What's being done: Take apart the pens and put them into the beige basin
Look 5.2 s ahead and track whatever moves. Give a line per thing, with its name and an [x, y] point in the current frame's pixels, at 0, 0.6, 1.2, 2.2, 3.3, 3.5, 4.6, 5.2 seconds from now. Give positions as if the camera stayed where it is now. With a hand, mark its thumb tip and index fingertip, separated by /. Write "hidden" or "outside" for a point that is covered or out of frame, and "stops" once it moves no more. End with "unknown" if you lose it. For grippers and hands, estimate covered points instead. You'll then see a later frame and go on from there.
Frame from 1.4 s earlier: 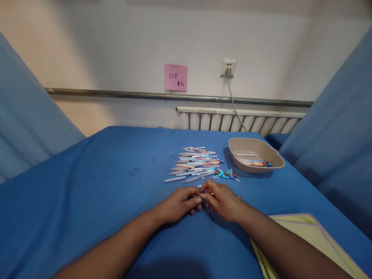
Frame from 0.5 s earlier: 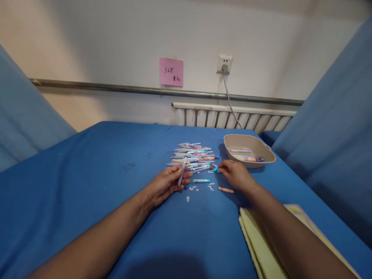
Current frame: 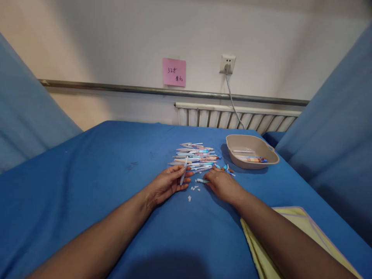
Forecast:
pale grey pen body with refill: [184, 174] [194, 176] [194, 181] [194, 181] [190, 176] [192, 178] [194, 187] [194, 188]
turquoise pen barrel sleeve: [202, 181] [213, 167] [209, 171] [215, 166] [216, 177] stops
orange pen barrel sleeve: [227, 189] [227, 189] [227, 189] [227, 189] [224, 190] [217, 181] [204, 184] [209, 184]
left hand: [187, 170]/[189, 169] [195, 179]/[196, 181] [198, 182]/[198, 186] [195, 183]/[199, 180] [193, 177]/[195, 175] [195, 180]/[197, 177] [200, 190]/[204, 186] [201, 191]/[200, 188]
right hand: [209, 183]/[204, 181] [215, 165]/[215, 165] [210, 169]/[211, 170] [217, 165]/[218, 166] [226, 193]/[229, 191] [216, 181]/[219, 183] [208, 183]/[206, 186] [206, 188]/[206, 187]

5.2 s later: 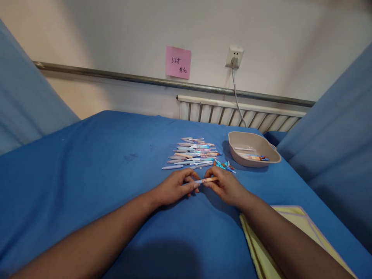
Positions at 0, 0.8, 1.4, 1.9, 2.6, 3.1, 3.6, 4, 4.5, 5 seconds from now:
pale grey pen body with refill: [194, 183] [192, 185] [192, 184] [191, 183] [190, 185] [189, 174] [188, 175] [190, 177] [192, 179] [193, 181]
orange pen barrel sleeve: [209, 180] [204, 184] [208, 183] [207, 182] [205, 184] [198, 168] [198, 168] [200, 171] [201, 173] [203, 175]
left hand: [201, 186]/[200, 183] [202, 187]/[201, 186] [201, 186]/[199, 185] [200, 185]/[199, 183] [201, 186]/[199, 188] [196, 172]/[193, 177] [196, 173]/[194, 175] [198, 177]/[196, 176] [198, 179]/[197, 181] [198, 180]/[198, 181]
right hand: [206, 184]/[206, 182] [204, 183]/[207, 186] [203, 186]/[205, 184] [203, 186]/[205, 185] [211, 172]/[212, 181] [228, 166]/[222, 162] [226, 170]/[221, 169] [225, 164]/[221, 164] [216, 165]/[215, 163] [212, 171]/[211, 169]

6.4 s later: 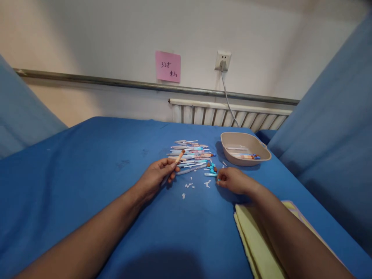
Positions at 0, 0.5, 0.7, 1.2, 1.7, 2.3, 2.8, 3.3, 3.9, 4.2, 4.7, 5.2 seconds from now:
pale grey pen body with refill: [171, 169] [176, 172] [177, 172] [181, 172] [182, 176] [182, 177] [183, 177] [185, 181] [179, 174] [181, 176] [186, 180] [187, 180]
orange pen barrel sleeve: [180, 157] [184, 162] [185, 162] [188, 164] [190, 168] [190, 169] [191, 169] [194, 174] [186, 166] [189, 169] [195, 174] [196, 175]
small white pen insert: hidden hidden hidden hidden hidden hidden hidden [181, 220] [192, 194] [197, 184] [204, 168] [204, 169]
left hand: [179, 165]/[178, 166] [184, 168]/[181, 171] [184, 169]/[182, 172] [187, 171]/[184, 174] [189, 174]/[187, 175] [189, 175]/[187, 175] [190, 175]/[187, 176] [191, 179]/[189, 180] [186, 172]/[184, 173] [187, 175]/[186, 175] [191, 181]/[191, 181] [191, 181]/[191, 181]
right hand: [218, 183]/[218, 183] [233, 172]/[234, 175] [231, 169]/[233, 171] [225, 165]/[224, 164] [224, 167]/[223, 165] [222, 166]/[221, 166] [223, 168]/[221, 166] [212, 169]/[209, 170] [167, 258]/[165, 263] [176, 221]/[169, 223] [205, 164]/[206, 166] [205, 165]/[206, 168]

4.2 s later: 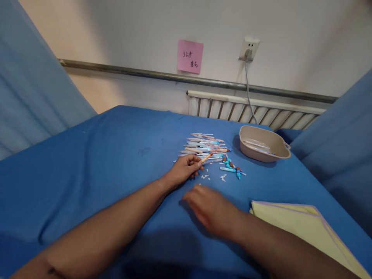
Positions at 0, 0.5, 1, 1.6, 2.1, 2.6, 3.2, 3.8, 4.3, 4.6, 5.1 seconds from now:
pale grey pen body with refill: [198, 164] [203, 168] [204, 169] [203, 168] [203, 170] [203, 174] [202, 167] [201, 165] [204, 169] stops
orange pen barrel sleeve: [206, 158] [212, 164] [213, 164] [212, 164] [212, 167] [213, 170] [210, 161] [209, 159] [212, 163] stops
turquoise pen push button: [238, 175] [238, 175] [238, 175] [238, 175] [238, 175] [238, 175] [238, 175] [232, 166] [226, 157] [226, 156] [225, 159]
small white pen insert: [214, 173] [222, 159] [221, 160] [221, 161] hidden hidden hidden hidden hidden hidden hidden
left hand: [205, 164]/[203, 164] [209, 170]/[207, 170] [209, 170]/[208, 170] [209, 169]/[208, 170] [210, 172]/[209, 173] [209, 174]/[209, 175] [208, 165]/[207, 168] [208, 164]/[206, 166] [210, 168]/[208, 170] stops
right hand: [194, 204]/[187, 204] [225, 155]/[224, 157] [225, 156]/[224, 159] [223, 158]/[223, 162] [219, 161]/[220, 167] [220, 162]/[223, 174] [240, 152]/[247, 165] [237, 171]/[236, 169] [229, 154]/[226, 154] [229, 155]/[227, 154] [226, 159]/[225, 156]

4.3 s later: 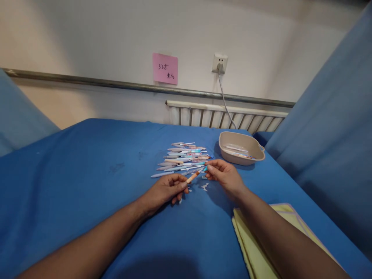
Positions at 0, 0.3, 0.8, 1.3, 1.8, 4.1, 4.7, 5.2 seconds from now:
right hand: [207, 167]/[206, 166] [207, 167]/[207, 165] [204, 172]/[204, 168] [202, 174]/[204, 171] [190, 198]/[192, 188] [211, 163]/[213, 169] [217, 159]/[218, 165] [210, 167]/[211, 172]

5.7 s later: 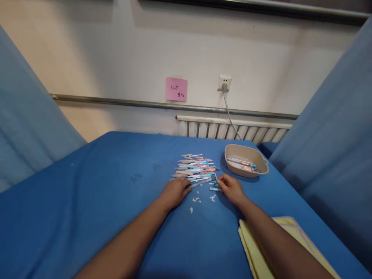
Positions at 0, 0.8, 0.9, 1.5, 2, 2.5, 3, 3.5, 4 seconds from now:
white pen refill: hidden hidden hidden [201, 179] [198, 183] [194, 184] [192, 185] [189, 183] [199, 176]
left hand: [191, 189]/[191, 187] [190, 179]/[194, 180] [189, 177]/[193, 177] [186, 177]/[189, 175] [179, 171]/[179, 170] [175, 169]/[174, 171] [176, 169]/[175, 173] [174, 168]/[174, 172] [178, 171]/[176, 173]
right hand: [217, 181]/[218, 185] [208, 183]/[205, 182] [210, 182]/[206, 181] [206, 186]/[205, 185] [207, 183]/[203, 183] [204, 186]/[200, 185] [202, 186]/[199, 187] [197, 185]/[195, 185] [209, 182]/[205, 182]

